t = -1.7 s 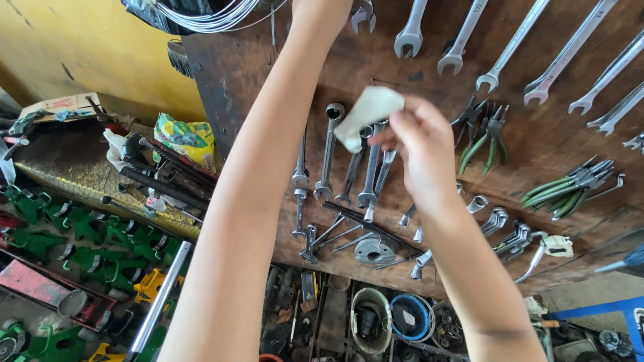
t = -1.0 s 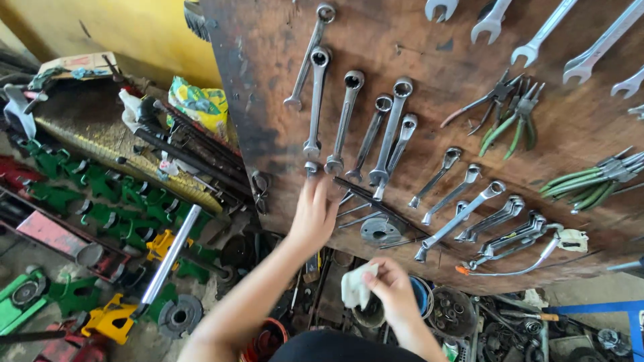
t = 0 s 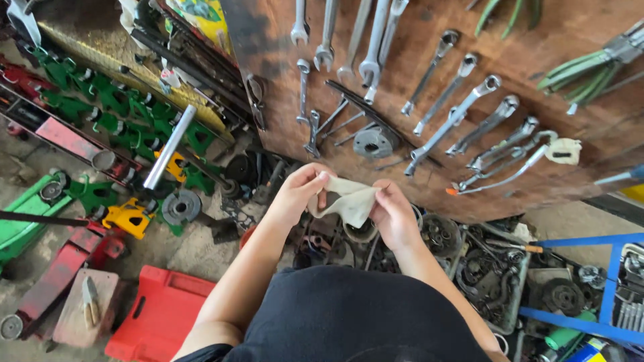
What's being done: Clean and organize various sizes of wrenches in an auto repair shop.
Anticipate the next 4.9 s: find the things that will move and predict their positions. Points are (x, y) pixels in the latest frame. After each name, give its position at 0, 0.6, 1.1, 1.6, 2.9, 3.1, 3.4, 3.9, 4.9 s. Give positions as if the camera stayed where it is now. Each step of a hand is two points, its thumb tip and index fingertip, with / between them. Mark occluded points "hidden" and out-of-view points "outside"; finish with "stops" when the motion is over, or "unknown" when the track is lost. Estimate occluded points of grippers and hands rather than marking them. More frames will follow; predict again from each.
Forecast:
white cleaning rag: (348, 199) (417, 251) (439, 277) (415, 263) (325, 197) (324, 191) (325, 188) (322, 200) (328, 201)
left hand: (326, 175)/(332, 179) (391, 224)/(400, 213) (429, 271)/(440, 244) (418, 282)/(437, 247) (316, 186)/(323, 160) (315, 180)/(326, 157) (303, 119)/(307, 109) outside outside
right hand: (379, 193)/(374, 189) (427, 262)/(441, 243) (452, 299)/(450, 271) (412, 269)/(414, 256) (331, 212)/(321, 197) (328, 196)/(320, 190) (334, 192)/(322, 183) (329, 199)/(318, 191) (333, 197)/(324, 190)

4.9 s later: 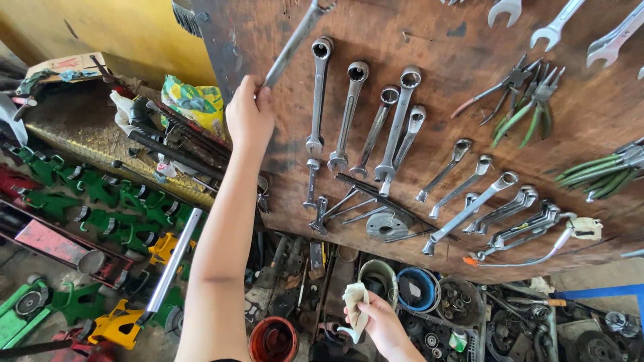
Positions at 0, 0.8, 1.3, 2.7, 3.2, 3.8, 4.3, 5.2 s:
white cleaning rag: (355, 308) (423, 252) (493, 286) (554, 347) (605, 351) (609, 328) (586, 319) (570, 319)
silver combination wrench: (290, 48) (378, 235) (423, 303) (489, 361) (528, 361) (520, 329) (510, 322) (493, 325)
left hand: (266, 90)/(260, 86) (348, 276)/(348, 272) (382, 321)/(381, 315) outside (374, 346)/(457, 334) outside outside (361, 295)/(369, 280)
right hand: (361, 302)/(349, 294) (444, 254)/(439, 232) (506, 330)/(479, 280) (582, 345)/(580, 335) (638, 345)/(643, 341) outside (623, 314)/(632, 313) (610, 313)/(613, 317)

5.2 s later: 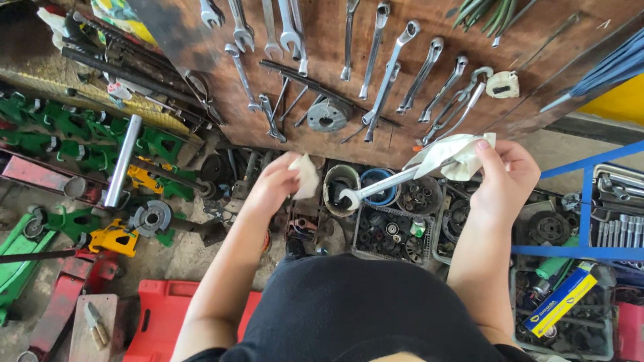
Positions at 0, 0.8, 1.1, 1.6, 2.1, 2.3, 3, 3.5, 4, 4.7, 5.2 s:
white cleaning rag: (454, 156) (449, 162) (449, 162) (446, 164) (442, 168) (443, 169) (439, 161) (434, 164) (433, 160) (430, 145) (424, 137)
silver combination wrench: (401, 178) (398, 185) (396, 186) (396, 189) (388, 193) (387, 191) (380, 166) (375, 180) (373, 174) (372, 154) (363, 146)
small white cleaning rag: (305, 176) (344, 171) (345, 176) (318, 159) (327, 163) (334, 164) (341, 190) (336, 213) (335, 190) (332, 165) (304, 162)
left hand: (293, 170)/(301, 159) (342, 175)/(340, 155) (339, 163)/(340, 160) (323, 152)/(317, 138) (330, 152)/(325, 135) (326, 153)/(328, 135) (336, 248)/(357, 245) (330, 189)/(325, 188) (326, 191)/(324, 188) (328, 172)/(322, 171) (294, 148)/(290, 152)
right hand: (483, 143)/(486, 147) (477, 150)/(479, 152) (476, 151)/(478, 153) (473, 153)/(474, 154) (471, 156)/(470, 155) (472, 158)/(471, 160) (474, 157)/(464, 153) (469, 158)/(462, 163) (468, 152)/(460, 157) (465, 138)/(459, 144) (456, 130)/(451, 134)

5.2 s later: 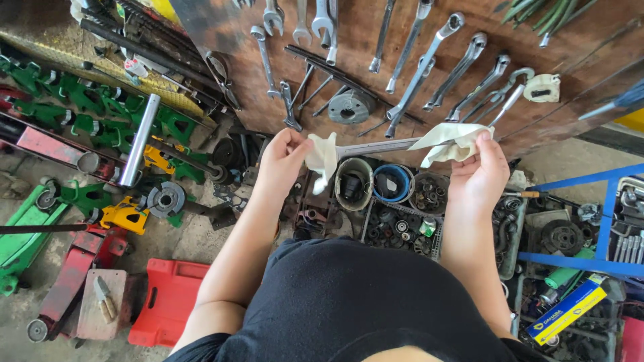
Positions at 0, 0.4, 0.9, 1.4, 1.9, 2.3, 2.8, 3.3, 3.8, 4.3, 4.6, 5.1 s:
white cleaning rag: (451, 142) (441, 140) (440, 148) (444, 157) (446, 159) (439, 160) (407, 183) (392, 169) (409, 181) (424, 193) (415, 212) (402, 187)
silver combination wrench: (384, 147) (374, 146) (377, 155) (386, 165) (393, 168) (388, 171) (365, 195) (360, 195) (374, 199) (387, 214) (374, 222) (361, 206)
small white cleaning rag: (321, 159) (316, 161) (332, 166) (350, 171) (369, 177) (362, 189) (338, 212) (338, 229) (351, 225) (359, 257) (347, 234) (334, 231)
left hand: (311, 143)/(307, 147) (301, 147)/(295, 140) (334, 158)/(330, 154) (351, 164)/(349, 157) (364, 170)/(369, 162) (365, 187)/(355, 180) (345, 208)/(336, 207) (345, 214)/(341, 214) (351, 211)/(355, 196) (365, 229)/(364, 218) (349, 234)/(349, 217) (334, 219)/(337, 207)
right hand: (487, 137)/(481, 141) (480, 133)/(472, 134) (479, 142)/(473, 144) (481, 152)/(474, 155) (482, 153)/(476, 156) (477, 154)/(471, 156) (422, 181)/(426, 172) (410, 167)/(413, 156) (426, 178)/(433, 167) (445, 187)/(449, 177) (432, 210)/(435, 198) (422, 185)/(421, 175)

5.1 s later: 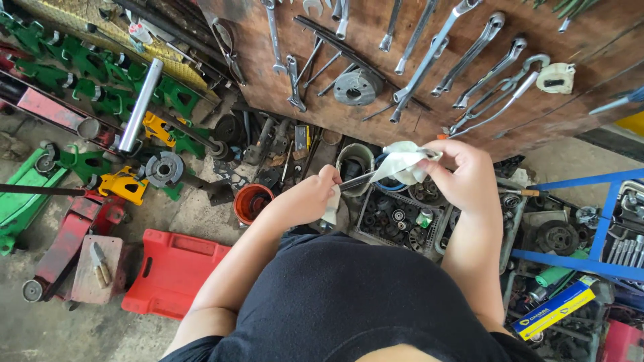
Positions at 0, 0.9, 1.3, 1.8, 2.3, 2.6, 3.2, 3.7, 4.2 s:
white cleaning rag: (402, 162) (401, 162) (423, 165) (427, 198) (449, 209) (476, 209) (467, 230) (457, 247) (496, 227)
silver combination wrench: (360, 180) (358, 163) (376, 173) (377, 197) (390, 204) (420, 215) (418, 222) (400, 228) (435, 235)
small white cleaning rag: (331, 204) (326, 172) (341, 190) (342, 203) (355, 210) (380, 243) (369, 240) (373, 232) (397, 250)
left hand: (332, 192)/(335, 181) (324, 172)/(331, 158) (339, 182)/(345, 167) (332, 204)/(347, 186) (348, 208)/(358, 194) (376, 223)/(383, 210) (367, 226)/(382, 211) (358, 230)/(376, 217) (394, 241)/(403, 229)
right hand: (422, 160)/(422, 151) (417, 165)/(421, 156) (456, 172)/(453, 164) (464, 194)/(445, 190) (457, 214)/(454, 215) (505, 221)/(482, 212) (498, 235)/(479, 212) (467, 240)/(456, 244) (510, 232)/(499, 217)

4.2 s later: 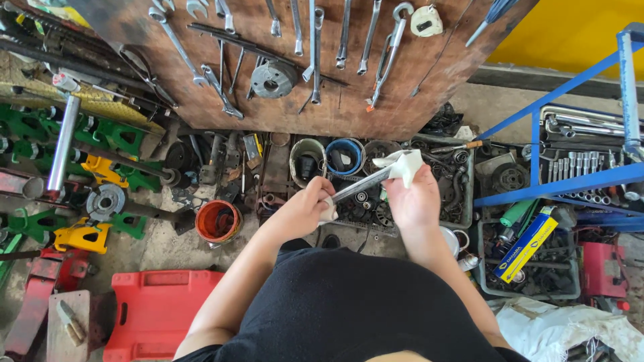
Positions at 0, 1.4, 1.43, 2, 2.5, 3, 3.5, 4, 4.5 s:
white cleaning rag: (402, 166) (386, 169) (386, 170) (370, 193) (381, 159) (381, 167) (376, 182) (375, 162) (399, 160)
silver combination wrench: (355, 188) (335, 188) (333, 187) (314, 189) (340, 186) (329, 188) (319, 190) (339, 187) (339, 178)
small white cleaning rag: (328, 211) (305, 215) (301, 210) (307, 216) (312, 221) (298, 213) (283, 204) (306, 211) (303, 207)
left hand: (324, 203)/(329, 191) (304, 204)/(309, 190) (298, 203)/(304, 187) (279, 200)/(283, 185) (315, 208)/(318, 197) (296, 207)/(301, 193) (279, 199)/(285, 185) (306, 207)/(314, 194) (303, 202)/(309, 188)
right hand: (413, 166)/(403, 157) (402, 163)/(394, 153) (405, 161)/(395, 153) (372, 187)/(376, 192) (391, 163)/(378, 146) (385, 167)/(381, 152) (402, 171)/(382, 181) (404, 167)/(377, 162) (411, 154)/(398, 142)

